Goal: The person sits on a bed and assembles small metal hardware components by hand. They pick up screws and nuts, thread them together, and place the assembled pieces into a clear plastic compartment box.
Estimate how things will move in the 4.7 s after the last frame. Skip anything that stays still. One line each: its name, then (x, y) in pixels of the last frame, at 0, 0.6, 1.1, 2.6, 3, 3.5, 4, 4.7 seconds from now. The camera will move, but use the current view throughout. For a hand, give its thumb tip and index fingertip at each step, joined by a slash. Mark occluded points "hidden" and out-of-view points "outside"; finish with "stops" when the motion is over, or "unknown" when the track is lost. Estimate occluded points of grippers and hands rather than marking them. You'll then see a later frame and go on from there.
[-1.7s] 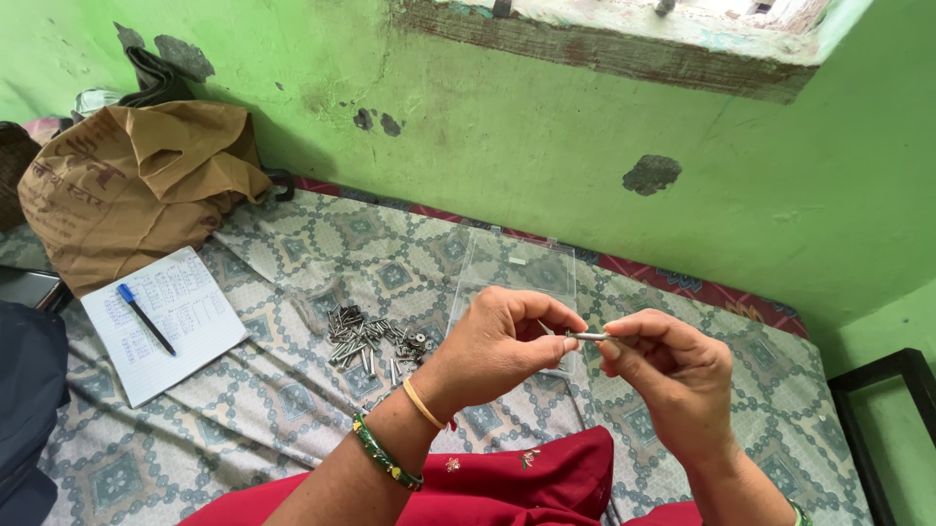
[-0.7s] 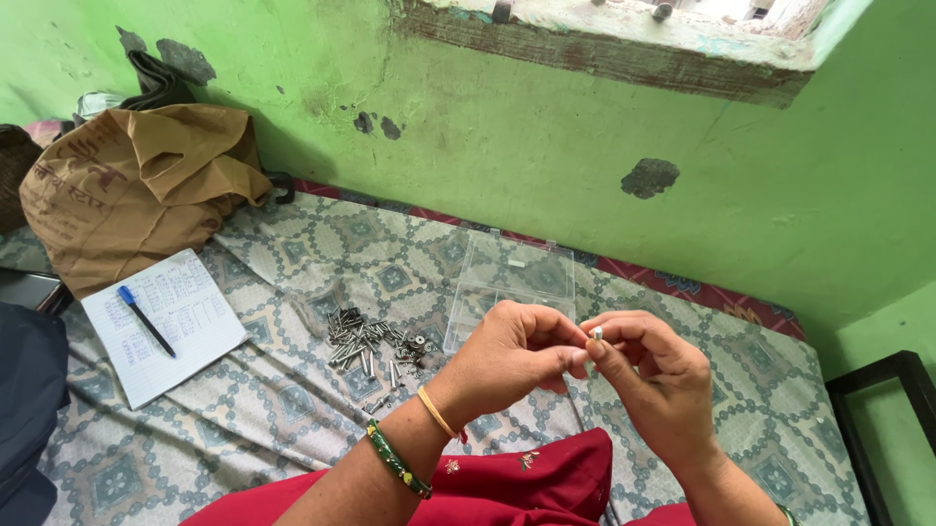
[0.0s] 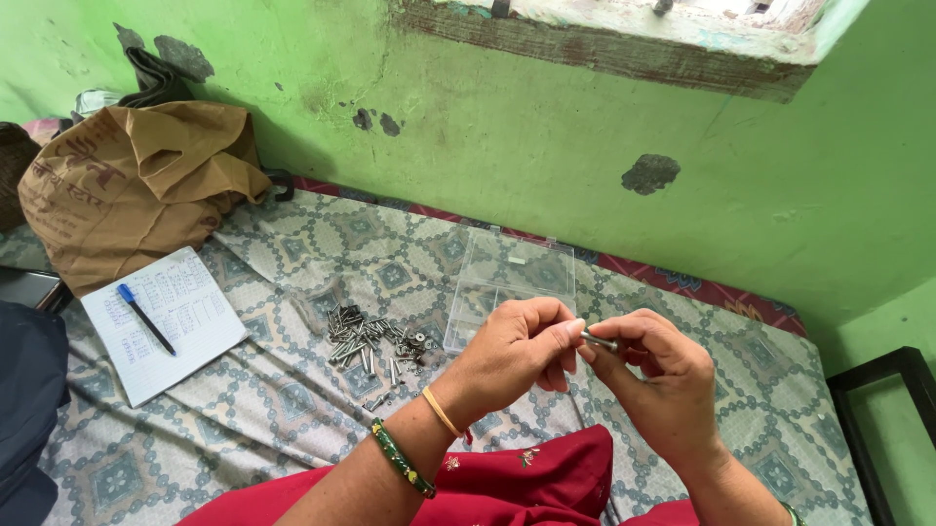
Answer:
silver screw with recessed head: (600, 340) (593, 356) (589, 370) (587, 374) (600, 353) (599, 349) (604, 349) (598, 339)
left hand: (575, 324)/(577, 349) (576, 318)/(566, 373) (581, 323)/(569, 386) (590, 331)/(567, 393) (570, 317)/(563, 362) (581, 318)/(569, 356) (582, 329)/(571, 354) (582, 330)/(584, 355)
right hand: (586, 351)/(592, 334) (584, 371)/(588, 349) (577, 377)/(575, 354) (572, 377)/(578, 363) (585, 361)/(596, 352) (582, 355)/(593, 341) (587, 354)/(590, 339) (594, 353)/(598, 336)

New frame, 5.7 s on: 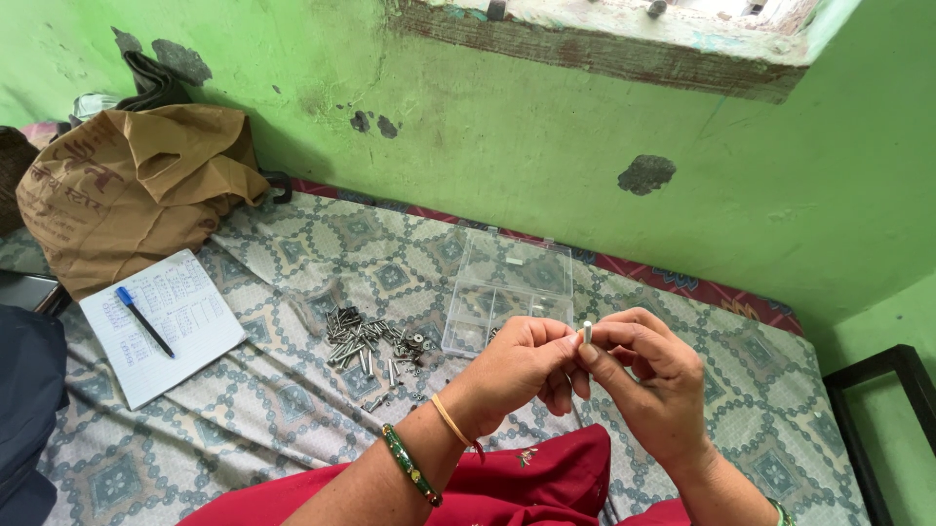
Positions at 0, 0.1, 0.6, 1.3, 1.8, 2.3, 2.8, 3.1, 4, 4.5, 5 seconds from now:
silver screw with recessed head: (586, 333) (589, 332) (588, 334) (587, 356) (589, 363) (588, 365) (587, 363) (587, 364) (587, 364) (588, 362) (588, 337)
left hand: (579, 337)/(590, 365) (579, 338)/(592, 364) (573, 320)/(581, 343) (575, 312)/(566, 365) (585, 325)/(564, 383) (584, 326)/(562, 384) (584, 325)/(561, 386) (584, 326)/(562, 386) (584, 326)/(561, 387) (580, 319)/(571, 382) (573, 308)/(570, 362)
right hand: (588, 351)/(585, 339) (589, 349)/(588, 338) (585, 341)/(585, 328) (579, 365)/(579, 342) (575, 370)/(582, 352) (576, 373)/(580, 356) (575, 373)/(581, 356) (575, 373)/(581, 355) (575, 374)/(578, 355) (574, 372)/(581, 352) (589, 352)/(596, 335)

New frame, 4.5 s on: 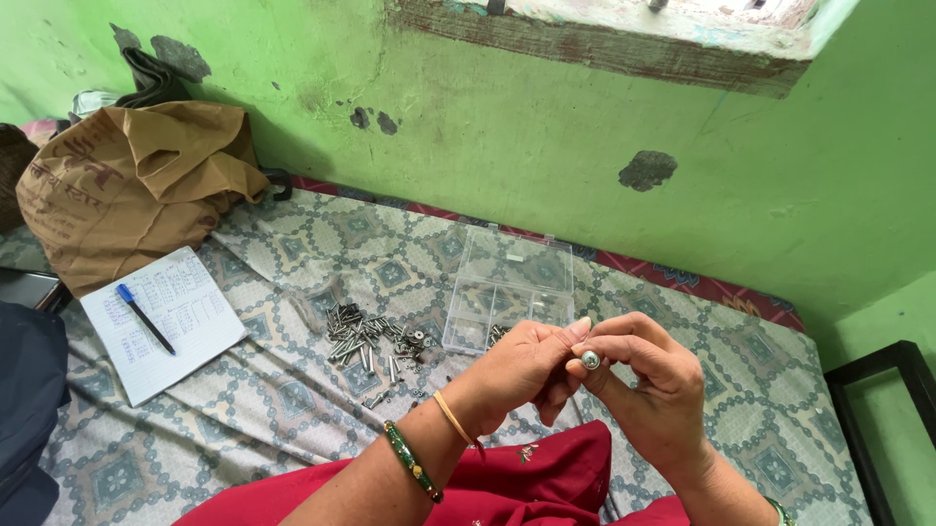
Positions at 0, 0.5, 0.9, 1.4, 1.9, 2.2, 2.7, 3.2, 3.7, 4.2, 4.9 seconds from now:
silver screw with recessed head: (589, 359) (590, 334) (588, 321) (586, 329) (591, 348) (581, 351) (579, 350) (584, 350) (583, 347) (578, 327) (587, 337)
left hand: (581, 317)/(572, 380) (575, 305)/(571, 360) (584, 318)/(570, 355) (573, 312)/(571, 344) (578, 316)/(573, 370) (572, 310)/(576, 367) (574, 313)/(580, 368) (571, 308)/(579, 365) (570, 306)/(577, 364) (572, 305)/(575, 326) (592, 343)/(590, 339)
right hand: (575, 370)/(582, 349) (590, 350)/(597, 333) (589, 346)/(589, 330) (600, 341)/(603, 326) (585, 355)/(593, 336) (587, 373)/(576, 343) (601, 353)/(583, 345) (615, 338)/(579, 343) (608, 349)/(577, 341) (591, 341)/(586, 323) (592, 350)/(587, 318)

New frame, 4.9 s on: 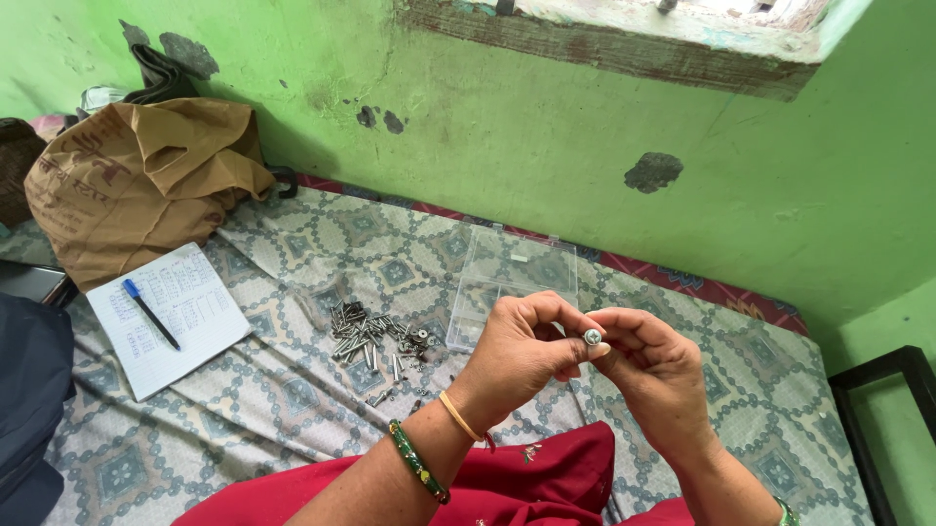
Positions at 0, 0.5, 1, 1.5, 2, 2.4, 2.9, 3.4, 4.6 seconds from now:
silver screw with recessed head: (591, 338) (590, 339) (567, 322) (545, 326) (491, 314) (482, 333) (471, 344) hidden hidden
left hand: (597, 344)/(595, 340) (603, 349)/(589, 340) (577, 329)/(568, 326) (535, 317)/(509, 338) (466, 293)/(454, 309) (399, 334)/(392, 342) (364, 366)/(361, 361) (372, 362)/(369, 358) (578, 346)/(566, 343)
right hand: (595, 351)/(592, 319) (591, 353)/(589, 322) (582, 352)/(579, 324) (531, 330)/(531, 307) (491, 330)/(492, 310) (484, 337)/(481, 326) (480, 348)/(472, 340) (499, 345)/(481, 333) (569, 354)/(559, 358)

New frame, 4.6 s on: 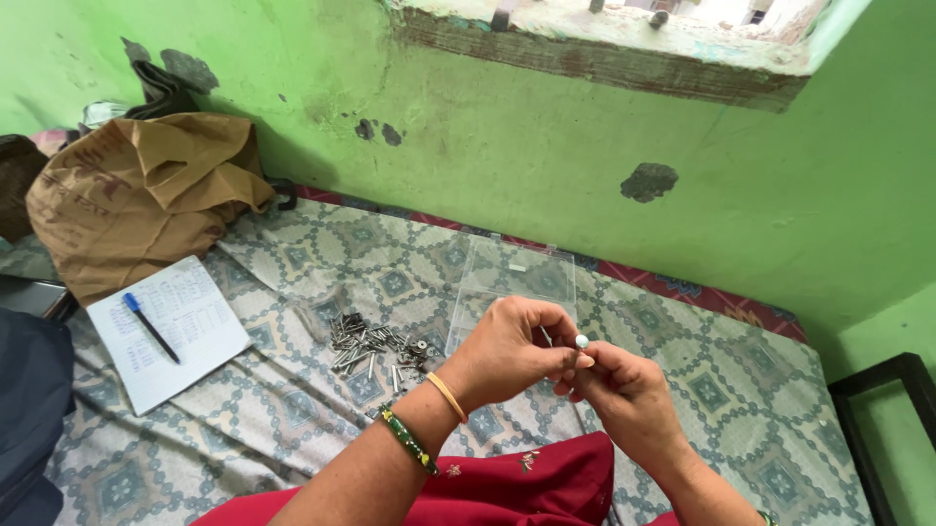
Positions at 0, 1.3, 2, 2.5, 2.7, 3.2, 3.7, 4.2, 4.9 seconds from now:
silver bolt with flat head: (581, 343) (594, 370) (584, 349) (600, 353) (599, 357) (570, 354) (592, 343) (589, 346) (602, 359)
left hand: (585, 358)/(574, 355) (593, 383)/(584, 373) (587, 360)/(585, 357) (595, 368)/(589, 361) (596, 374)/(585, 363) (581, 362)/(572, 355) (572, 334)/(576, 334) (575, 327)/(572, 341) (579, 334)/(582, 389)
right hand: (576, 366)/(566, 369) (577, 382)/(571, 378) (573, 383)/(561, 374) (581, 377)/(572, 373) (577, 377)/(574, 371) (601, 363)/(597, 339) (621, 354)/(614, 346) (618, 357)/(608, 343) (609, 372)/(593, 353)

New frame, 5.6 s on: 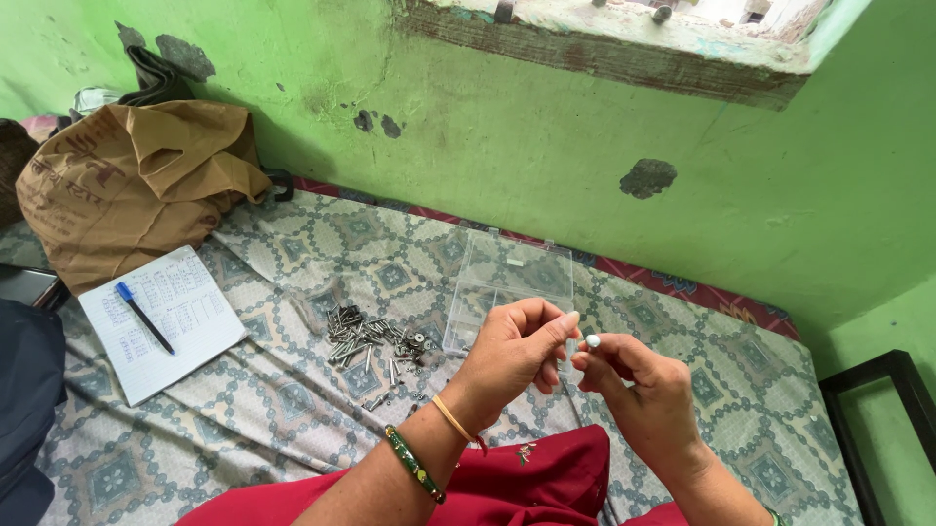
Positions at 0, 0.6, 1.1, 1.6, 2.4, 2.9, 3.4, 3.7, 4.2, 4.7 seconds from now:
silver bolt with flat head: (591, 342) (584, 347) (584, 354) (585, 356) (589, 357) (582, 346) (587, 339) (592, 341) (604, 341) (630, 370)
left hand: (570, 317)/(570, 336) (589, 358)/(592, 349) (593, 362)/(594, 354) (594, 364)/(595, 357) (597, 366)/(595, 360) (596, 359)/(593, 352) (579, 336)/(580, 335) (586, 335)/(581, 347) (616, 353)/(603, 354) (614, 373)/(610, 368)
right hand: (584, 360)/(584, 345) (582, 363)/(579, 338) (580, 364)/(579, 342) (581, 363)/(577, 345) (583, 364)/(579, 348) (582, 365)/(580, 345) (605, 348)/(595, 332) (613, 352)/(606, 337) (625, 368)/(617, 356) (617, 378)/(605, 344)

